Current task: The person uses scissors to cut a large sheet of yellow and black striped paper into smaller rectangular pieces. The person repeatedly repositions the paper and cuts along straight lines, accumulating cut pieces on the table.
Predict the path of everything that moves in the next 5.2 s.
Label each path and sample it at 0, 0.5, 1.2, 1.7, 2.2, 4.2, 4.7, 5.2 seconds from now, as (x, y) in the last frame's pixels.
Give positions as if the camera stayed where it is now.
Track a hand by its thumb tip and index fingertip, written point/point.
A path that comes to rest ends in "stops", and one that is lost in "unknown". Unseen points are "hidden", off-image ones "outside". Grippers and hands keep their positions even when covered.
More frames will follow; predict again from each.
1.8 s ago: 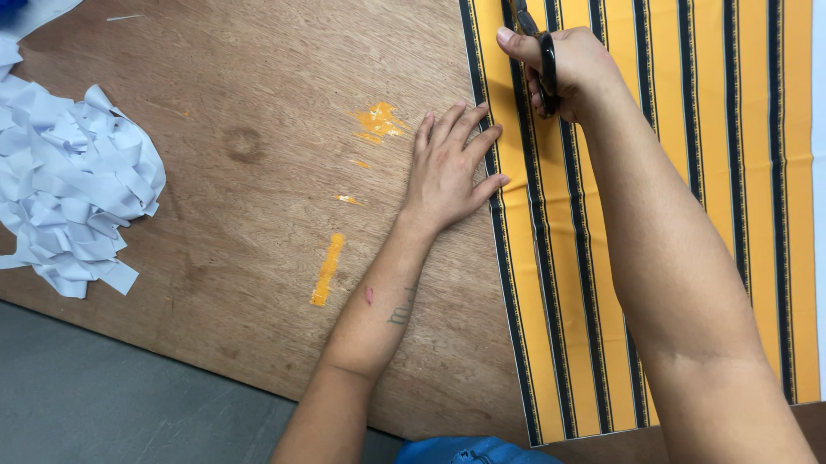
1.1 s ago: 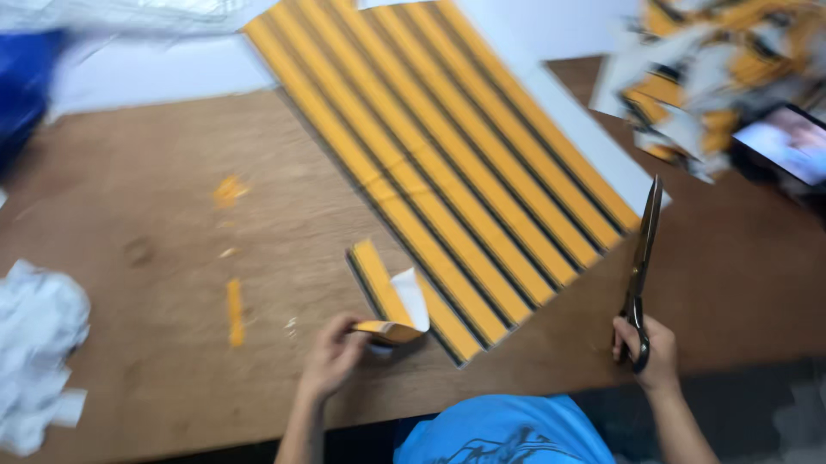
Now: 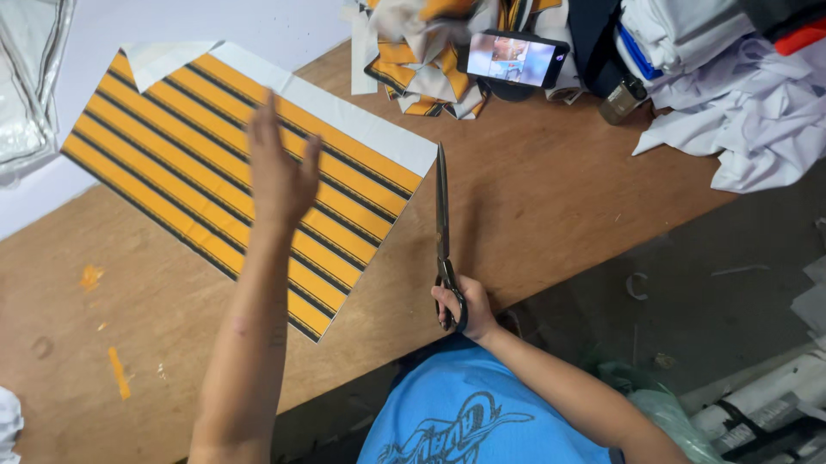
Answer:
large black-handled scissors: (444, 258) (434, 254) (446, 235) (511, 227) (527, 228) (492, 252) (500, 221) (468, 224)
large yellow and black striped sheet: (245, 174) (255, 167) (266, 179) (305, 168) (311, 170) hidden (265, 173) (265, 172)
left hand: (315, 143)/(266, 99) (316, 281)/(277, 263) (290, 284)/(253, 270) (153, 185)/(123, 175) (120, 153)/(87, 144) unknown
right hand: (437, 290)/(443, 302) (429, 284)/(435, 291) (445, 272)/(448, 281) (500, 252)/(495, 265) (512, 246)/(507, 260) (493, 242)/(485, 257) (474, 253)/(476, 259) (452, 265)/(459, 266)

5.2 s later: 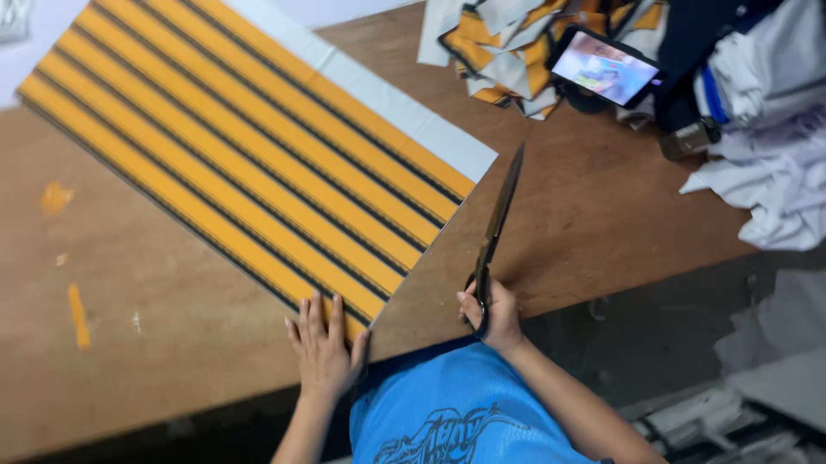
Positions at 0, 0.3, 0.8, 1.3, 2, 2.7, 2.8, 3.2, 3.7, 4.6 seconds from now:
large black-handled scissors: (487, 258) (439, 285) (493, 368) (439, 341) (442, 341) (419, 325) (415, 322) (412, 318) (407, 318) (376, 295)
large yellow and black striped sheet: (265, 142) (289, 154) (433, 146) stops
right hand: (461, 297)/(467, 299) (453, 336)/(470, 329) (514, 409)/(526, 399) (468, 387)/(485, 385) (470, 389)/(486, 386) (446, 368)/(465, 368) (440, 362)/(460, 362) (434, 359)/(456, 359) (428, 357)/(453, 359) (395, 330)/(419, 335)

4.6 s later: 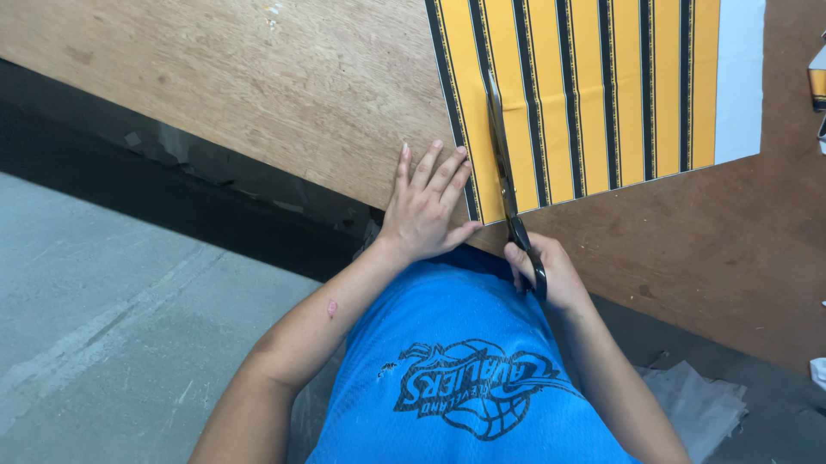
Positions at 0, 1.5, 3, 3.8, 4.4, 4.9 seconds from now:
large black-handled scissors: (508, 197) (491, 151) (482, 81) (474, 21) (461, 18) outside
left hand: (476, 226)/(466, 161) (452, 122)/(436, 50) (450, 109)/(436, 38) (445, 105)/(433, 32) outside outside
right hand: (505, 247)/(514, 266) (488, 199)/(496, 225) (472, 134)/(486, 160) (470, 76)/(481, 111) (458, 68)/(471, 105) (442, 32)/(458, 71)

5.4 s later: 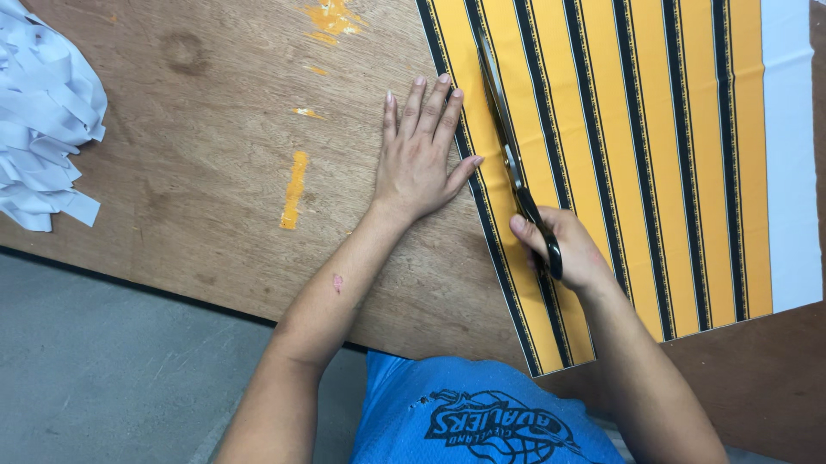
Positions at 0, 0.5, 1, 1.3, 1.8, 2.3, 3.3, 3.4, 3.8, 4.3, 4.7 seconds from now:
large black-handled scissors: (514, 162) (499, 117) (498, 89) (491, 64) (490, 59) (482, 29) outside outside outside outside outside
left hand: (479, 157)/(455, 88) (479, 157)/(450, 87) (480, 155)/(451, 86) (479, 155)/(450, 84) (469, 139)/(447, 77) outside outside stops
right hand: (511, 217)/(527, 245) (495, 173)/(513, 202) (496, 147)/(512, 179) (487, 115)/(504, 151) (480, 120)/(496, 152) (475, 79)/(498, 123) (470, 49)/(492, 95) (468, 36)/(489, 85) (460, 15)/(480, 70) (450, 18)/(477, 68) outside/(478, 38)

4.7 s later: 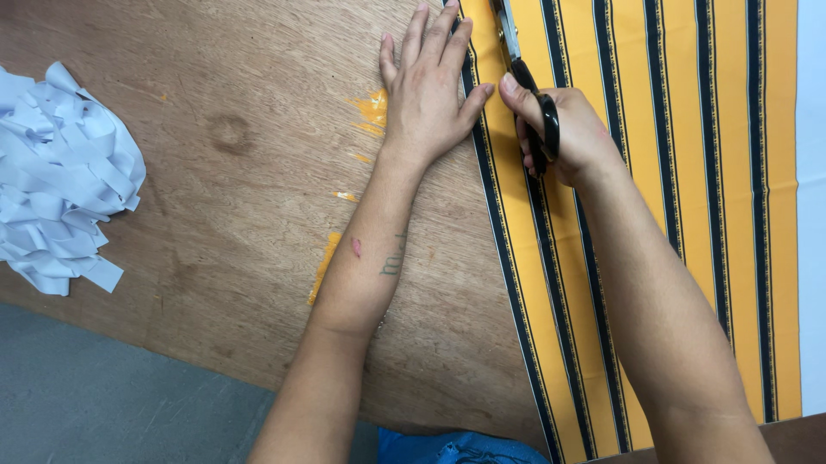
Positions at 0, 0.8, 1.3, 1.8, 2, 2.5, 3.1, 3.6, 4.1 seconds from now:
large black-handled scissors: (514, 49) (702, 306) (804, 440) (813, 441) (816, 438) (801, 424) (800, 399) (772, 394) (765, 383)
large yellow and black striped sheet: (665, 180) (665, 180) (665, 180) (665, 180) (665, 180) (675, 207) (669, 231) (631, 184) (603, 124)
narrow yellow and black strip: (511, 213) (531, 235) (577, 369) (816, 385) hidden hidden hidden hidden hidden
left hand: (485, 89)/(464, 21) (497, 184)/(497, 168) (532, 358)/(543, 332) (805, 351)/(781, 318) outside (617, 358)/(634, 301) (600, 343)/(616, 291) (569, 65)/outside outside
right hand: (504, 82)/(524, 134) (673, 351)/(677, 362) (740, 435)/(738, 463) (747, 436)/(745, 454) (750, 436)/(748, 452) (734, 415)/(738, 436) (725, 404)/(725, 426) (708, 387)/(714, 415) (701, 383)/(704, 411)

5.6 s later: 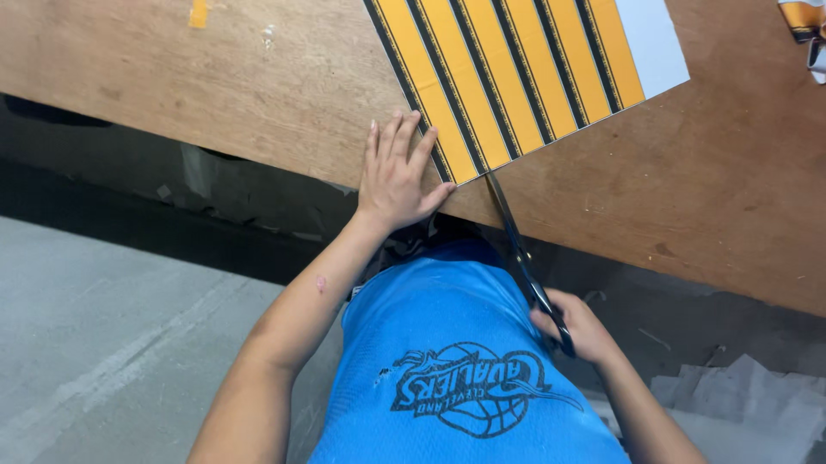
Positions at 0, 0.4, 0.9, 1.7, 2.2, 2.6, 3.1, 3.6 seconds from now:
large black-handled scissors: (524, 260) (505, 234) (506, 233) (499, 209) (499, 204) (493, 188) (480, 163) (474, 136)
right hand: (528, 313)/(536, 316) (512, 287)/(522, 294) (512, 288)/(523, 295) (504, 256)/(516, 271) (501, 252)/(515, 267) (496, 237)/(508, 254) (479, 210)/(492, 229) (479, 181)/(493, 204)

